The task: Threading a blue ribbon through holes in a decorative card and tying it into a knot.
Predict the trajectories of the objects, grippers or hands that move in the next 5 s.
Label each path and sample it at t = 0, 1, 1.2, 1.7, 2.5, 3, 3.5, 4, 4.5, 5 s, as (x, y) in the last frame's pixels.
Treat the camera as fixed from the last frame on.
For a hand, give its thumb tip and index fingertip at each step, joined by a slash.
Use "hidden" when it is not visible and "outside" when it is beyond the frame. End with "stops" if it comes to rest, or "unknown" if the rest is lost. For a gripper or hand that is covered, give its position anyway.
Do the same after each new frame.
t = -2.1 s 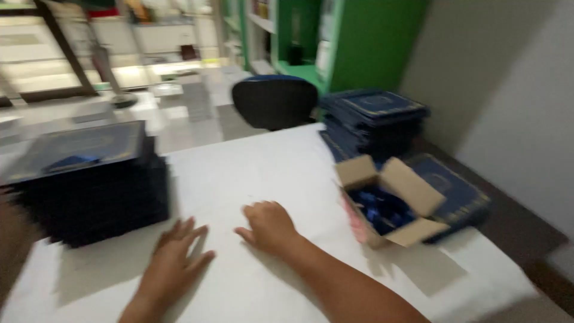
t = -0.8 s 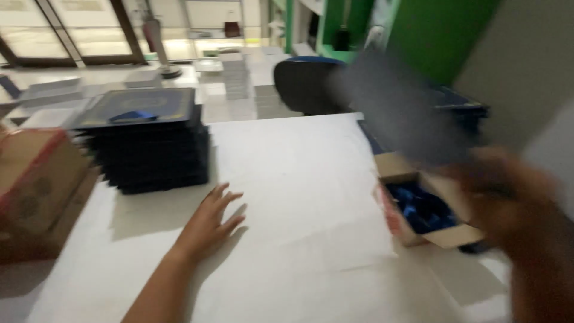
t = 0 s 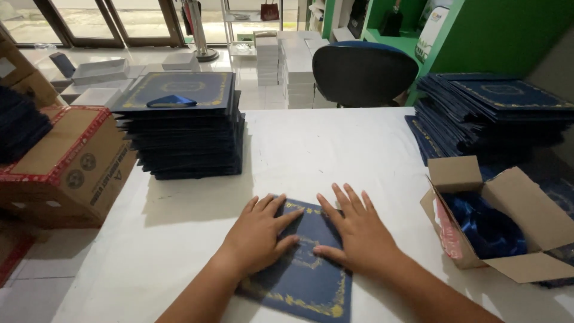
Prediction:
navy card with gold floral border: (303, 258) (323, 259) (322, 258) (320, 257) (317, 253) stops
blue satin ribbon: hidden hidden (479, 226) (540, 203) (341, 209) (379, 197) (382, 205) stops
left hand: (298, 238)/(303, 209) (313, 250)/(312, 205) (313, 250)/(312, 205) (311, 250)/(312, 206) (309, 217)/(304, 230) (321, 225)/(318, 233) (309, 207)/(307, 217) (308, 214)/(310, 211) (309, 216)/(312, 211) (305, 218)/(310, 211)
right hand: (310, 252)/(316, 197) (479, 236)/(475, 234) (468, 233)/(492, 238) outside (355, 204)/(358, 207) (309, 229)/(295, 203) (316, 220)/(310, 212) (314, 218)/(311, 213) (317, 218)/(315, 219) (318, 216)/(312, 215)

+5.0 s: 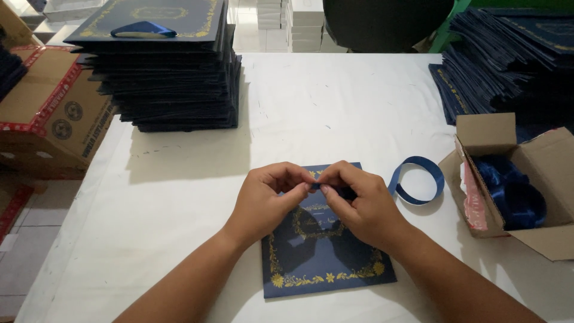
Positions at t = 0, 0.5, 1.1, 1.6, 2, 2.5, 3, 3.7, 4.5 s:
navy card with gold floral border: (323, 228) (323, 228) (323, 228) (323, 228) (325, 225) (324, 253) (315, 250) (318, 253) (324, 262)
blue satin ribbon: (400, 174) (397, 175) (398, 174) (401, 174) (435, 172) (405, 174) (400, 175) stops
left hand: (309, 188)/(315, 180) (306, 191)/(315, 185) (312, 191)/(315, 175) (316, 184)/(319, 189) (315, 189)/(312, 152) (310, 218)/(306, 188) (299, 216)/(297, 193) (284, 186)/(299, 193) (309, 204)/(307, 197)
right hand: (325, 186)/(318, 184) (322, 187)/(318, 195) (322, 184)/(318, 184) (324, 188)/(319, 185) (362, 162)/(361, 161) (332, 191)/(331, 188) (322, 193)/(326, 194) (324, 195)/(327, 195) (317, 200)/(320, 200)

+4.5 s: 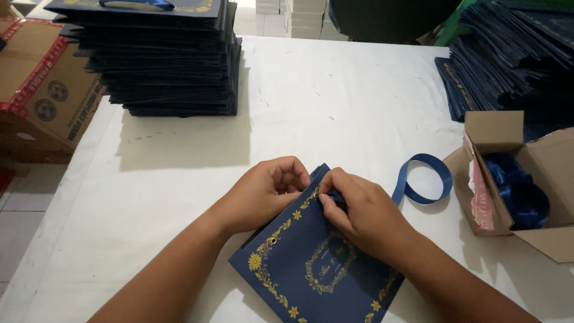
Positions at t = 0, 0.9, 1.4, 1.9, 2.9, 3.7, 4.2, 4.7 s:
navy card with gold floral border: (328, 260) (330, 262) (326, 268) (327, 269) (348, 270) stops
blue satin ribbon: (405, 172) (406, 172) (330, 200) (308, 192) (287, 153) (332, 180) (332, 176) (326, 177)
left hand: (313, 199)/(311, 192) (313, 195)/(308, 190) (264, 146)/(265, 139) (333, 197)/(326, 189) (200, 101)/(230, 104) (315, 168)/(315, 164) (316, 174)/(317, 168) (323, 183)/(322, 185)
right hand: (322, 195)/(324, 195) (316, 194)/(316, 176) (314, 221)/(314, 162) (325, 182)/(320, 176) (343, 157)/(333, 157) (325, 192)/(334, 165) (337, 179)/(338, 158) (329, 185)/(328, 186)

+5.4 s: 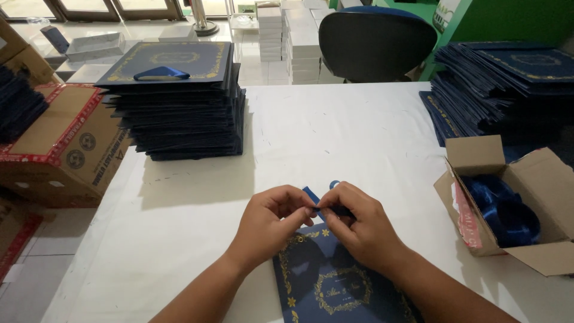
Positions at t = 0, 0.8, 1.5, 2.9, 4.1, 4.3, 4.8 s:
navy card with gold floral border: (342, 289) (342, 289) (342, 289) (341, 278) (334, 272) (339, 272) (348, 287)
blue satin ribbon: (318, 205) (318, 205) (321, 208) (332, 189) (328, 194) (331, 192) (312, 246)
left hand: (311, 209)/(315, 209) (314, 212)/(316, 217) (300, 209)/(299, 208) (308, 216)/(294, 224) (294, 232)/(298, 234) (298, 230)/(298, 227) (266, 184)/(263, 161)
right hand: (326, 209)/(321, 211) (322, 207)/(321, 211) (325, 207)/(321, 205) (312, 227)/(315, 226) (302, 239)/(312, 239) (296, 251)/(298, 231) (323, 226)/(318, 184)

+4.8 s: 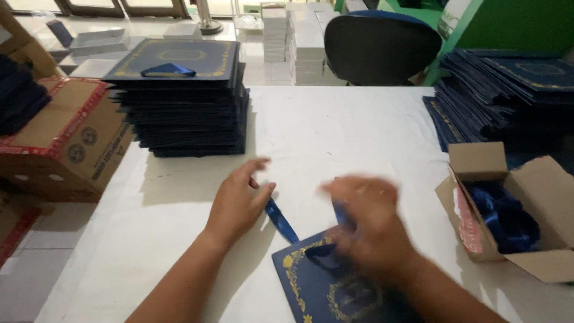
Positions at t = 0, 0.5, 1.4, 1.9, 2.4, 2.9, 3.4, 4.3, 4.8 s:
navy card with gold floral border: (352, 292) (333, 306) stops
blue satin ribbon: (316, 249) (330, 237) (327, 249) (328, 250) (331, 245) (328, 252) stops
left hand: (272, 185)/(269, 162) (287, 229)/(278, 236) (297, 219)/(283, 227) (298, 212)/(291, 217) (319, 236)/(319, 241) (320, 220)/(324, 217) (298, 216)/(291, 219) (311, 219)/(310, 205) (315, 245)/(316, 232)
right hand: (328, 229)/(325, 187) (349, 219)/(351, 220) (332, 210)/(353, 228) (339, 202)/(359, 217) (346, 248)/(349, 244) (342, 203)/(333, 205) (338, 217)/(346, 223) (341, 230)/(354, 222) (348, 241)/(325, 228)

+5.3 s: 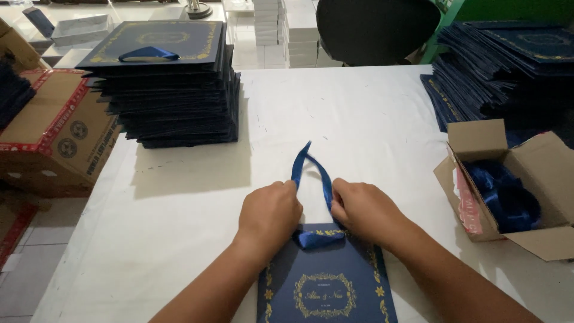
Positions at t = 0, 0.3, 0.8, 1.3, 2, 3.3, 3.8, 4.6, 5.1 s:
blue satin ribbon: (320, 239) (319, 231) (316, 218) (316, 214) (316, 197) (320, 193) stops
left hand: (290, 201)/(285, 204) (294, 195)/(289, 194) (300, 161)/(291, 151) (290, 160)/(289, 155) (308, 155)/(313, 156) (305, 155)/(307, 149) (305, 163)/(313, 151) (308, 168)/(314, 158) (309, 171)/(315, 162)
right hand: (331, 198)/(341, 206) (328, 189)/(338, 195) (316, 162)/(318, 159) (315, 171)/(318, 155) (312, 161)/(313, 165) (310, 163)/(307, 163) (310, 162)/(307, 166) (309, 172)/(307, 173) (308, 173)/(307, 177)

